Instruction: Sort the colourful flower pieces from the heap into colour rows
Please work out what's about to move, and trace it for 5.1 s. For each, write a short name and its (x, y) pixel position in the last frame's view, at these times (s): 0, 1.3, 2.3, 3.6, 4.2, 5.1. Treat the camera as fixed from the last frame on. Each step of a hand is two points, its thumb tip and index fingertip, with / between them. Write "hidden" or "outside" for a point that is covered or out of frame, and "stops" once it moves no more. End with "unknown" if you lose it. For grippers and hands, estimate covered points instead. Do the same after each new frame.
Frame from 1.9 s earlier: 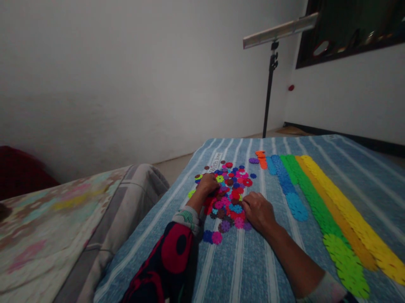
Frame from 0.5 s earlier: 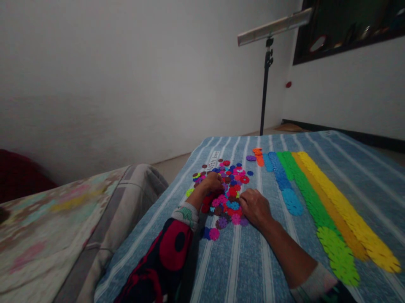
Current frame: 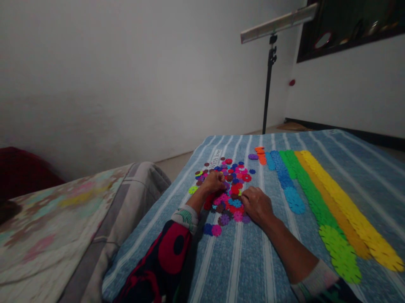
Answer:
small purple flower piece: hidden (199, 217) hidden (253, 154) (253, 155) (255, 158)
left hand: (225, 189)/(222, 184) (194, 220)/(195, 216) (239, 168)/(239, 165) (251, 158)/(253, 156) (252, 159)/(250, 155) (230, 170)/(231, 173)
right hand: (243, 196)/(243, 201) (242, 195)/(242, 200) (248, 204)/(248, 207) stops

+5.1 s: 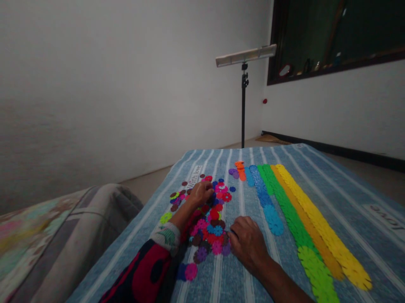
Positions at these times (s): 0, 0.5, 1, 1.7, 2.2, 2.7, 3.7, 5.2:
large purple flower piece: (201, 254) (201, 254) (201, 254) hidden hidden hidden hidden (191, 222)
left hand: (211, 191)/(213, 194) (200, 213)/(199, 219) (201, 223)/(205, 221) (205, 260)/(202, 255) (202, 253)/(201, 253) (201, 245)/(202, 247) (201, 250)/(201, 248) (191, 230)/(195, 222)

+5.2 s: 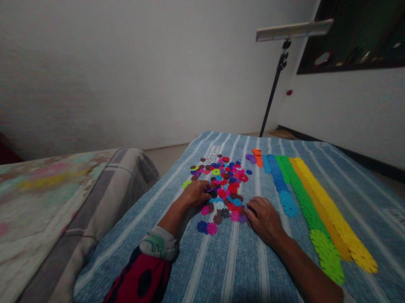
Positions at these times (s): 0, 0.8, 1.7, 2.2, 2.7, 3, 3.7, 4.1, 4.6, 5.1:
right hand: (246, 208)/(247, 212) (246, 208)/(246, 211) (245, 207)/(246, 211) (238, 219)/(240, 209) (238, 219)/(237, 213) (232, 221)/(233, 215) (234, 219)/(231, 219) (234, 219)/(233, 220) (241, 212)/(238, 215) (244, 208)/(243, 214)

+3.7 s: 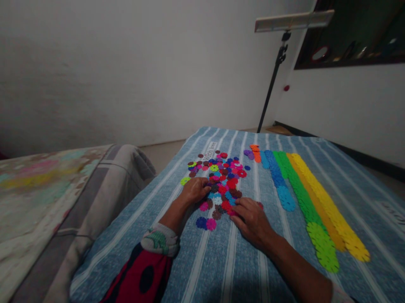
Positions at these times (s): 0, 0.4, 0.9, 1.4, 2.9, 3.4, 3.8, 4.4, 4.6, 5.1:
left hand: (209, 188)/(208, 189) (209, 188)/(208, 190) (209, 188)/(208, 190) (208, 186)/(207, 189) (238, 211)/(241, 215) (196, 199)/(201, 200) (198, 200)/(202, 199) (229, 202)/(224, 202) (237, 206)/(234, 206) (244, 211)/(241, 207)
right hand: (232, 214)/(230, 214) (232, 214)/(232, 215) (240, 208)/(237, 211) (243, 204)/(242, 209) (241, 204)/(236, 204) (242, 205)/(237, 206) (241, 205)/(237, 206) (238, 206)/(235, 207) (240, 205)/(236, 204) (244, 206)/(240, 203)

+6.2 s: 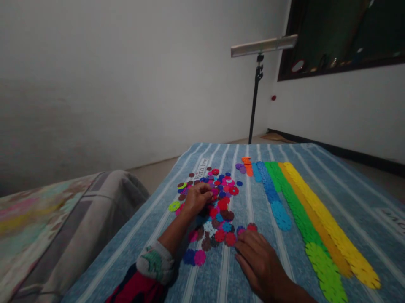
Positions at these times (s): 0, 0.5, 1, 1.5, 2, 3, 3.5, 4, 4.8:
right hand: (242, 253)/(232, 249) (242, 245)/(233, 249) (239, 244)/(232, 249) (242, 247)/(234, 252) (242, 251)/(235, 255) (241, 251)/(234, 251) (241, 250)/(235, 253) (240, 250)/(234, 252) (248, 243)/(242, 246)

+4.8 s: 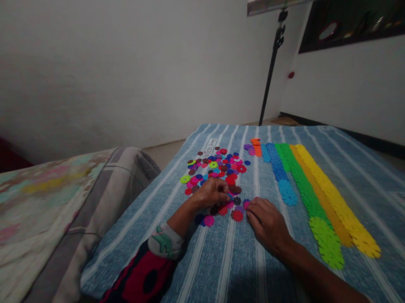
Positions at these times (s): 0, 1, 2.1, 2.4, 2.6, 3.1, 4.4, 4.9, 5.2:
light blue flower piece: hidden (212, 191) (212, 191) (212, 191) (211, 191) (212, 185) (261, 153) stops
left hand: (231, 200)/(225, 199) (206, 195)/(205, 193) (205, 194)/(208, 193) (205, 195)/(207, 194) (206, 195)/(208, 192) (210, 189)/(207, 185) (260, 159)/(262, 156) (261, 162)/(261, 158) (261, 162)/(261, 158)

